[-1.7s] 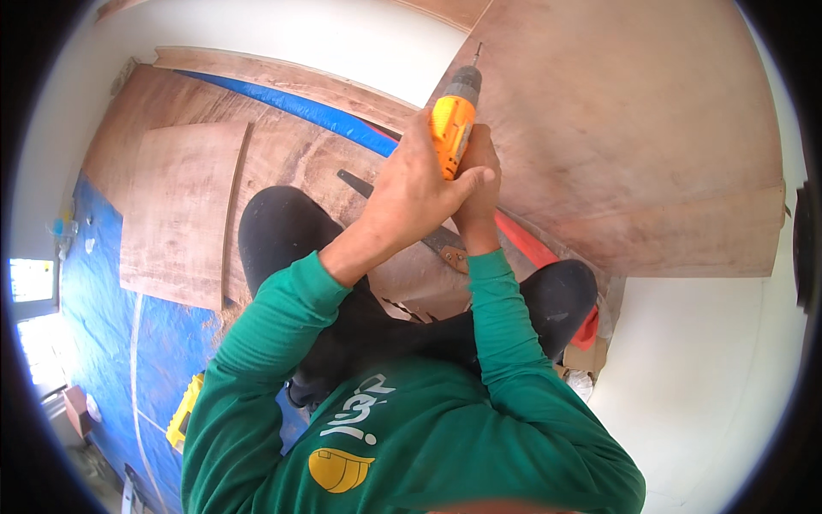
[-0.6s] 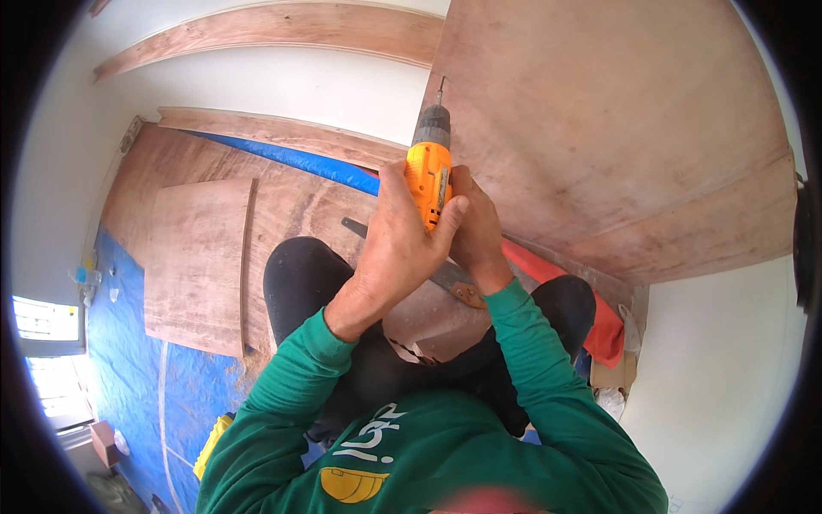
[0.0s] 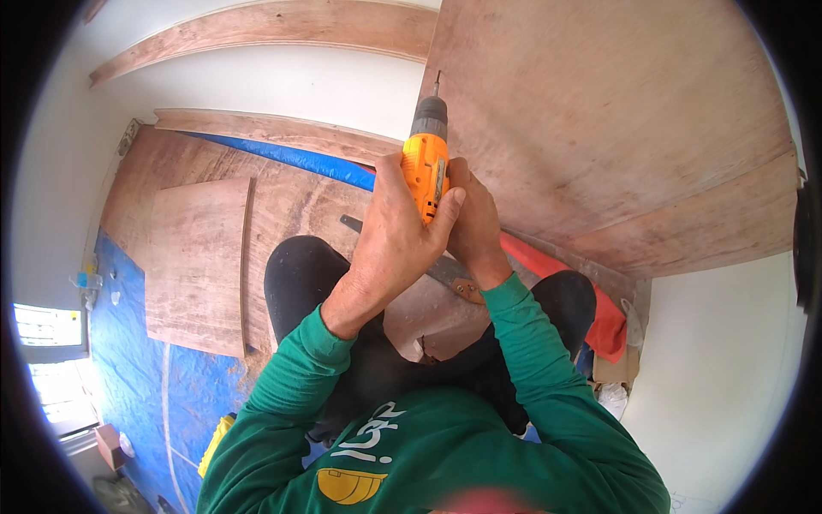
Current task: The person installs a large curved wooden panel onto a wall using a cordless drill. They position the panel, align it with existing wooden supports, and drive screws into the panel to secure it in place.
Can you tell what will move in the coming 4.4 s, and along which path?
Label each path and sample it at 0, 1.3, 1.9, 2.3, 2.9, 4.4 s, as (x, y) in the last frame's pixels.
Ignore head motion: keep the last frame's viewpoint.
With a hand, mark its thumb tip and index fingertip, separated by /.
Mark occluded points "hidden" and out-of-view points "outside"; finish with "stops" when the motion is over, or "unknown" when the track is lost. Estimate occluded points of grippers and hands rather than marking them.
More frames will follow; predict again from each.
orange cordless drill: (425, 167) (424, 142) (614, 238) (541, 259) (398, 244) (422, 283)
left hand: (460, 193)/(405, 156) (457, 165)/(408, 138) (389, 287)/(376, 245) (458, 145)/(496, 185) (434, 197)/(426, 189) (447, 232)/(439, 219)
right hand: (420, 192)/(447, 181) (429, 170)/(451, 151) (592, 253)/(613, 228) (557, 270)/(569, 250) (589, 415)/(590, 414) (561, 436)/(561, 433)

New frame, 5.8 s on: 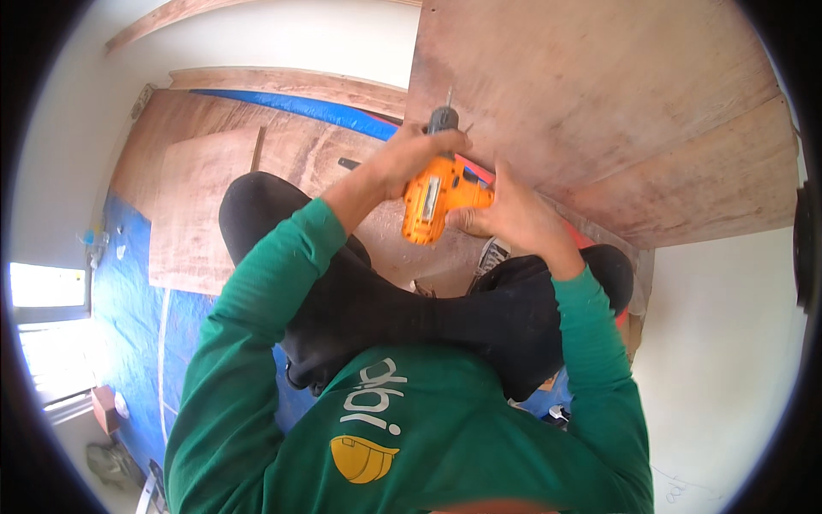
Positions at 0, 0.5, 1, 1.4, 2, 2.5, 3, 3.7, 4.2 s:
orange cordless drill: (433, 195) (418, 204) (426, 195) (425, 195) (427, 199) (426, 198) (426, 196) (423, 193) (422, 186)
small dark screw: (467, 130) hidden hidden hidden (422, 139) (418, 130) (419, 130) (421, 131) (427, 135)
left hand: (466, 142)/(464, 148) (435, 145)/(434, 173) (411, 152)/(411, 158) (412, 142)/(414, 143) (420, 138)/(420, 143) (418, 133)/(416, 130) (418, 134)/(418, 130) stops
right hand: (453, 215)/(484, 165) (428, 227)/(438, 189) (443, 206)/(447, 187) (438, 205)/(443, 187) (440, 209)/(445, 193) (439, 207)/(445, 193) (437, 205)/(444, 192) (435, 203)/(441, 190) (431, 193)/(438, 178)

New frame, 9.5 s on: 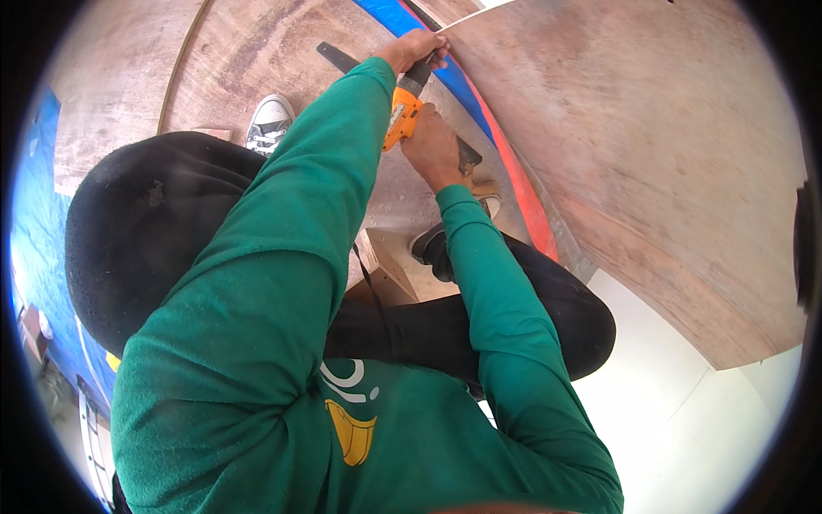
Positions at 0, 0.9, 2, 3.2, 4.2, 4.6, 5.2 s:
orange cordless drill: (402, 116) (397, 119) (407, 106) (405, 103) (409, 91) (419, 105) (445, 197)
left hand: (446, 37)/(449, 49) (437, 36)/(434, 51) (409, 93)/(395, 111) (408, 90)/(394, 107) (415, 76)/(398, 89) (410, 78)/(400, 93) (433, 68)/(435, 42)
right hand: (404, 136)/(424, 117) (405, 137)/(423, 121) (413, 132)/(431, 115) (410, 129)/(428, 110) (414, 114)/(430, 94) (439, 119)/(444, 102) (468, 216)/(474, 188)

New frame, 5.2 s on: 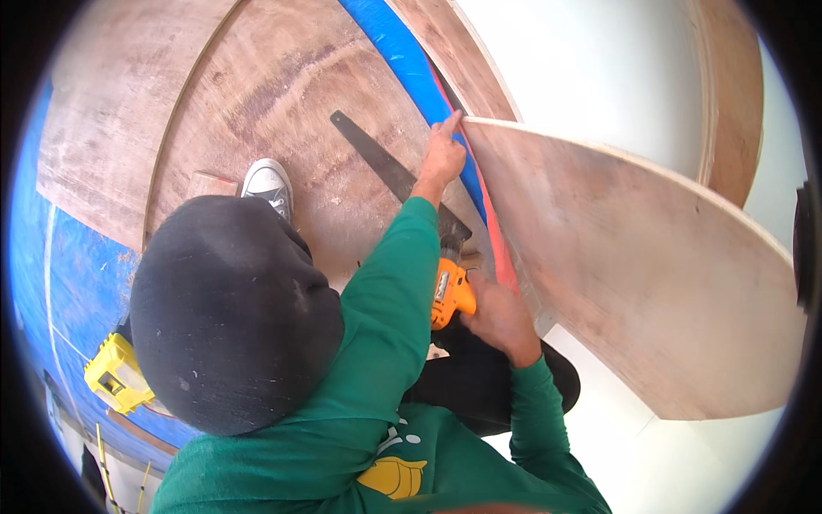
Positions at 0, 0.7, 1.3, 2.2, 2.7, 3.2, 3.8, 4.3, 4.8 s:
orange cordless drill: (448, 290) (449, 275) (446, 276) (438, 281) (436, 284) (436, 282) (440, 276) (436, 268) (442, 272)
left hand: (451, 144)/(459, 115) (460, 139)/(466, 131) (486, 127)/(460, 130) (436, 76)/(451, 112) (435, 76)/(447, 111) (434, 78)/(446, 118) (438, 81)/(456, 114) (438, 82)/(454, 118) (385, 81)/(419, 98)
right hand: (466, 311)/(475, 286) (463, 298)/(472, 275) (460, 299)/(473, 273) (462, 306)/(474, 283) (463, 306)/(473, 284) (461, 303)/(472, 282) (456, 297)/(463, 276) (446, 288)/(456, 264) (450, 293)/(460, 265)

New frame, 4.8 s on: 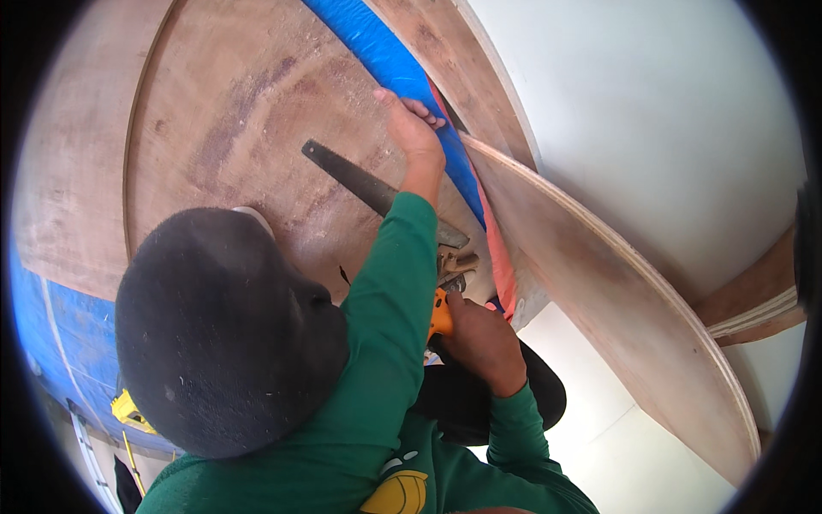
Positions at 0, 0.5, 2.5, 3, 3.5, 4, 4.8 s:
orange cordless drill: (439, 315) (437, 332) (483, 366) (460, 359) (437, 352) (512, 442) (319, 485)
right hand: (446, 336)/(457, 308) (457, 352)/(466, 328) (485, 397)/(493, 368) (458, 400)/(472, 371) (458, 399)/(466, 367) (538, 452)/(537, 445) (399, 512)/(342, 501)

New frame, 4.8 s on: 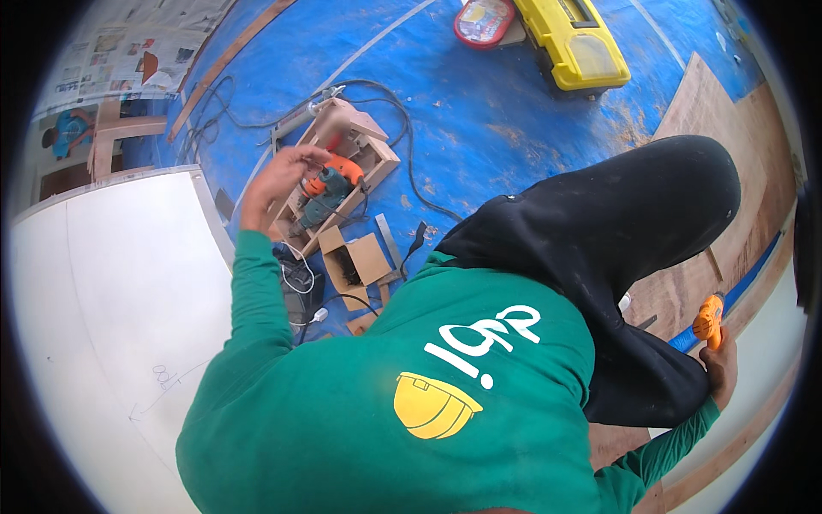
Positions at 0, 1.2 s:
orange cordless drill: (709, 320) (706, 301)
left hand: (320, 162)/(331, 155) (359, 258)/(356, 259)
right hand: (709, 354)/(714, 333) (709, 331)/(716, 311)

